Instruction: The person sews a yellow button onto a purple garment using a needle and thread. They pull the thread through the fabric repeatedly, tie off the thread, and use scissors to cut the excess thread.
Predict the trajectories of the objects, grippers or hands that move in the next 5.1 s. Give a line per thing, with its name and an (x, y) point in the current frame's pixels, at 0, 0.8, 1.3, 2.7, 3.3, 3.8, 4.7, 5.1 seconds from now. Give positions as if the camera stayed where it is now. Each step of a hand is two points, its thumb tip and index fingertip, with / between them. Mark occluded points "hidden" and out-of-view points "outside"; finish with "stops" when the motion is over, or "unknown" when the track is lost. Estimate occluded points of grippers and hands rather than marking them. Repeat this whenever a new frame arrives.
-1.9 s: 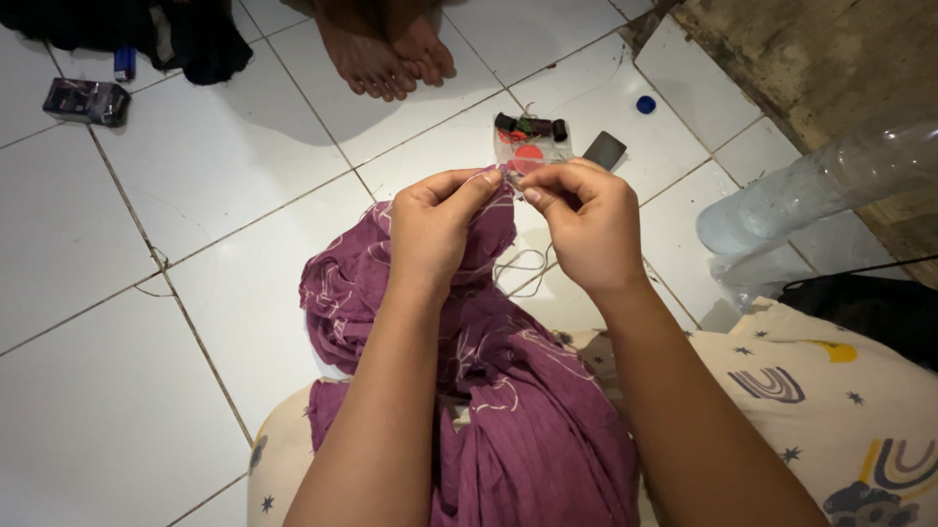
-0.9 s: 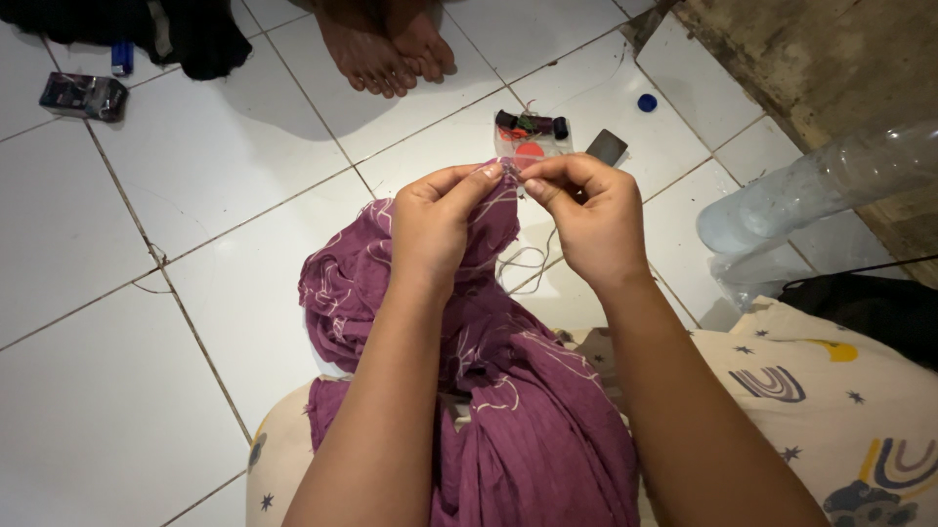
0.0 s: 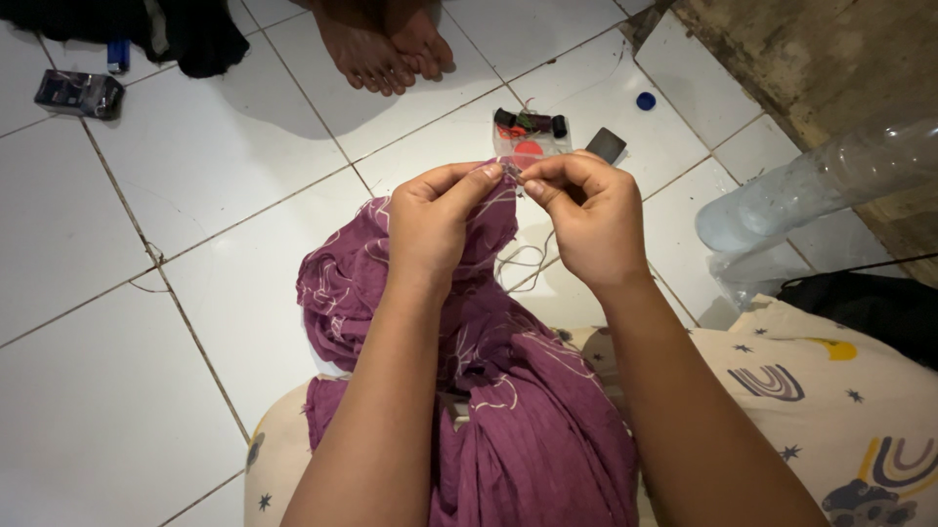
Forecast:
sewing needle with pale thread: (514, 174) (518, 173) (513, 171) (539, 193) (525, 193) (542, 186) (572, 161) (618, 146)
left hand: (489, 173)/(496, 169) (500, 179)/(509, 179) (499, 178)/(505, 171) (517, 219)/(522, 213) (512, 200)/(517, 201) (513, 211)/(519, 211) (521, 203)/(534, 218) (527, 206)/(533, 224)
right hand: (531, 182)/(527, 180) (526, 181)/(530, 156) (522, 188)/(527, 163) (545, 164)/(546, 176) (533, 182)/(533, 185) (552, 162)/(556, 174) (608, 140)/(603, 147) (663, 143)/(656, 142)

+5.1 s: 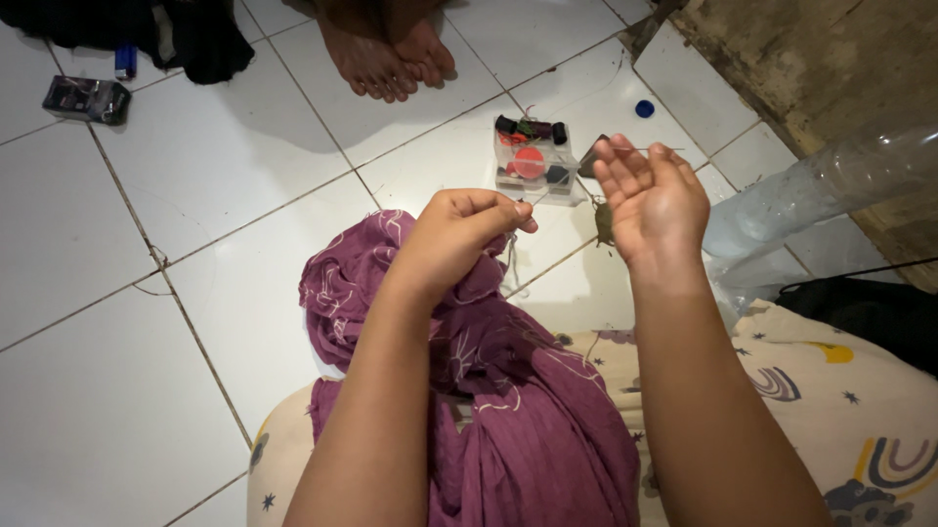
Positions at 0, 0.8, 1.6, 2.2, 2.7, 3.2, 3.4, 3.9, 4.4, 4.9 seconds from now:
sewing needle with pale thread: (616, 152) (485, 189) (477, 181) (459, 170) (360, 150) (417, 194) (467, 201) (473, 195) (401, 174) (473, 210)
left hand: (526, 211)/(532, 229) (475, 162)/(493, 174) (466, 153)/(481, 168) (428, 139)/(444, 151) (307, 137)/(327, 131) (402, 182)/(396, 185) (455, 168)/(459, 151) (478, 179)/(467, 178) (382, 139)/(378, 151) (461, 182)/(462, 161)
right hand: (660, 149)/(653, 149) (492, 227)/(501, 211) (497, 223)/(485, 195) (510, 213)/(500, 196) (524, 204)/(516, 197) stops

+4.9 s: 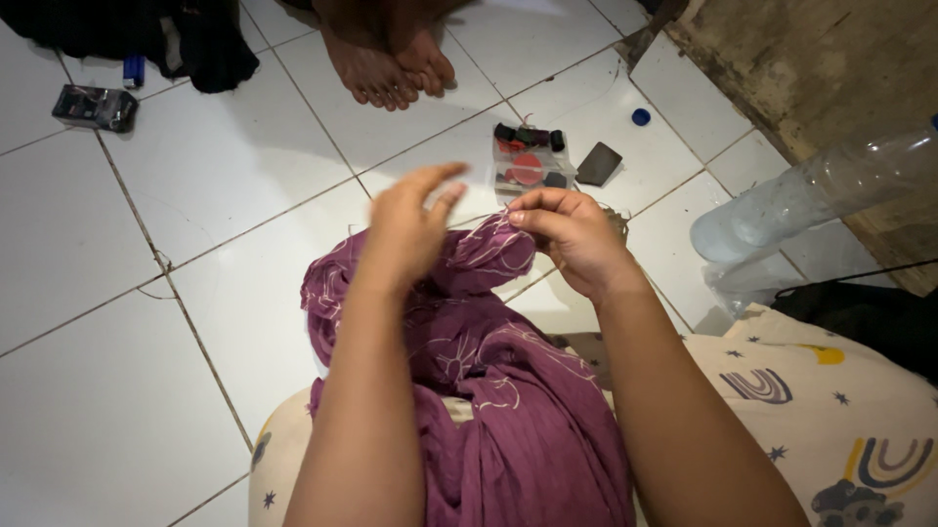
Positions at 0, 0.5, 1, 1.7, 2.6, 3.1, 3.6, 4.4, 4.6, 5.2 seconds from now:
sewing needle with pale thread: (472, 217) (482, 204) (417, 184) (497, 207) (485, 190) (504, 194) (517, 194) (538, 187) (542, 181) (531, 169)
left hand: (460, 190)/(461, 169) (488, 194)/(473, 191) (401, 162)/(393, 174) (495, 202)/(484, 199) (470, 183)/(477, 188) (476, 189)/(484, 196) stops
right hand: (519, 214)/(512, 210) (518, 214)/(511, 209) (517, 215)/(509, 210) (517, 213)/(510, 210) (517, 210)/(509, 201) (537, 193)/(527, 197) (551, 179)/(525, 191) (582, 175)/(582, 162) (604, 164)/(602, 153) (581, 187)/(581, 146)

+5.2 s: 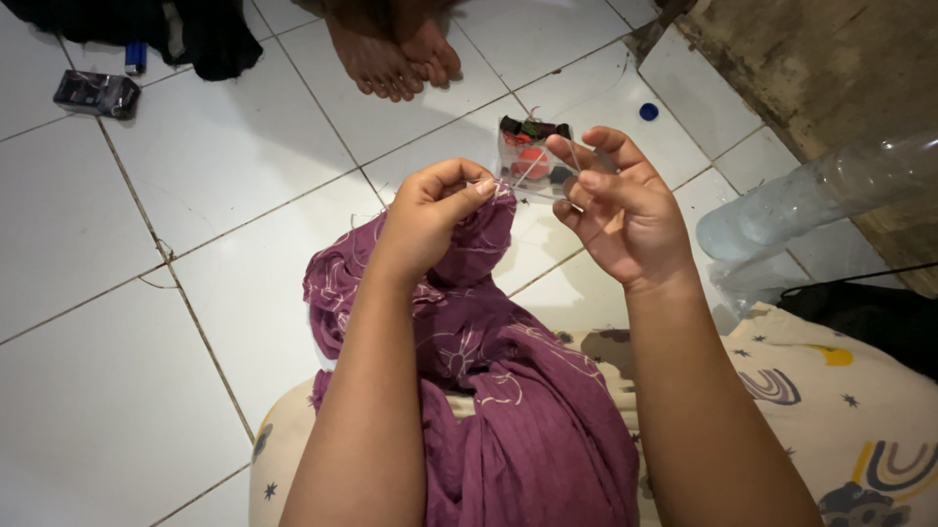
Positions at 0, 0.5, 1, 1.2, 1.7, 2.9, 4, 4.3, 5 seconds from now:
right hand: (592, 179)/(592, 136) (578, 173)/(587, 111) (550, 185)/(550, 167) (545, 180)/(548, 129) (530, 186)/(560, 102) (526, 188)/(566, 103) (525, 190)/(576, 93) (540, 188)/(585, 93) (531, 185)/(575, 115)

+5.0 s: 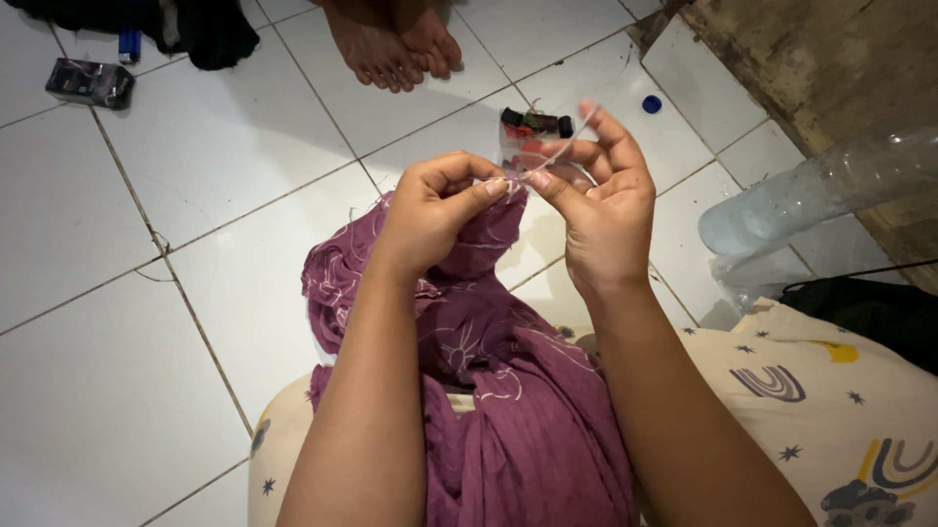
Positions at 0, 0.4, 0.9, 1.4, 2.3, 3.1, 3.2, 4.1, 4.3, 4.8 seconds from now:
sewing needle with pale thread: (558, 149) (540, 173) (539, 174) (540, 178) (564, 173) (538, 170) (534, 169) (540, 169) (531, 168) (506, 171)
left hand: (498, 185)/(502, 187) (497, 186)/(500, 185) (496, 185)/(499, 186) (500, 189)/(503, 189) (493, 185)/(496, 185) (496, 173)/(470, 182) (488, 161)/(458, 178) (471, 145)/(470, 177) (476, 142)/(476, 173) (408, 114)/(408, 143)
right hand: (535, 177)/(581, 106) (563, 175)/(612, 134) (567, 175)/(600, 131) (578, 174)/(585, 125) (632, 156)/(638, 106) (565, 164)/(562, 165) (563, 165)/(562, 169) (593, 150)/(580, 162) (580, 157)/(559, 157) (551, 166)/(532, 168)

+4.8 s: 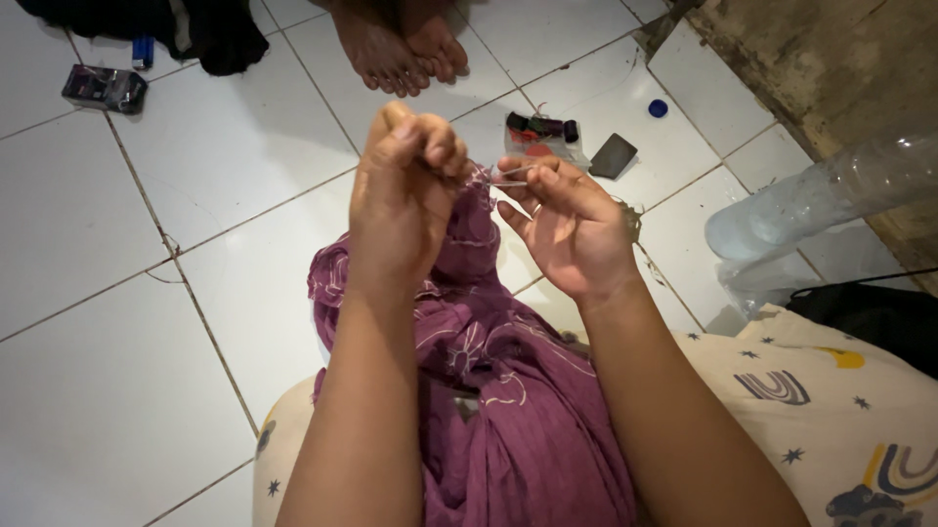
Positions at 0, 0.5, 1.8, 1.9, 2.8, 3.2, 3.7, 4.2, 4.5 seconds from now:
sewing needle with pale thread: (506, 176) (455, 167) (464, 191) (461, 189) (498, 172) (489, 191) (487, 204) stops
left hand: (409, 119)/(409, 149) (353, 120)/(362, 135) (472, 170)/(465, 166) (459, 154)/(460, 160) (515, 88)/(520, 74) (466, 186)/(468, 183) (482, 204)/(484, 195) (482, 210)/(479, 213) (479, 206)/(476, 213)
right hand: (551, 170)/(532, 172) (523, 165)/(510, 172) (526, 172)/(517, 165) (523, 178)/(513, 171) (504, 205)/(490, 204) (508, 192)/(494, 200) (497, 200)/(488, 208) stops

